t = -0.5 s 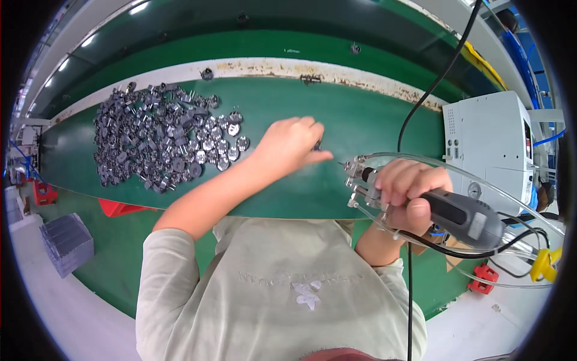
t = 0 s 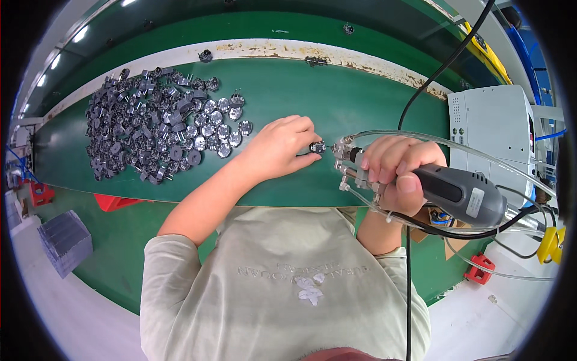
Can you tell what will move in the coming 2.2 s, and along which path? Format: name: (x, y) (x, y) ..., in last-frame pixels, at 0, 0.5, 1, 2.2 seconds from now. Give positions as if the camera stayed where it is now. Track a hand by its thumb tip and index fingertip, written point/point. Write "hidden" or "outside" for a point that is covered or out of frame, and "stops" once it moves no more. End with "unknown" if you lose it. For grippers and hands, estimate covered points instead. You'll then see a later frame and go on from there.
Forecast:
grey and black electric screwdriver: (434, 183) (423, 181) (451, 201) (393, 185)
right hand: (397, 180)/(404, 168) (385, 176)/(391, 167) (416, 200)/(422, 180) (323, 181)/(346, 174)

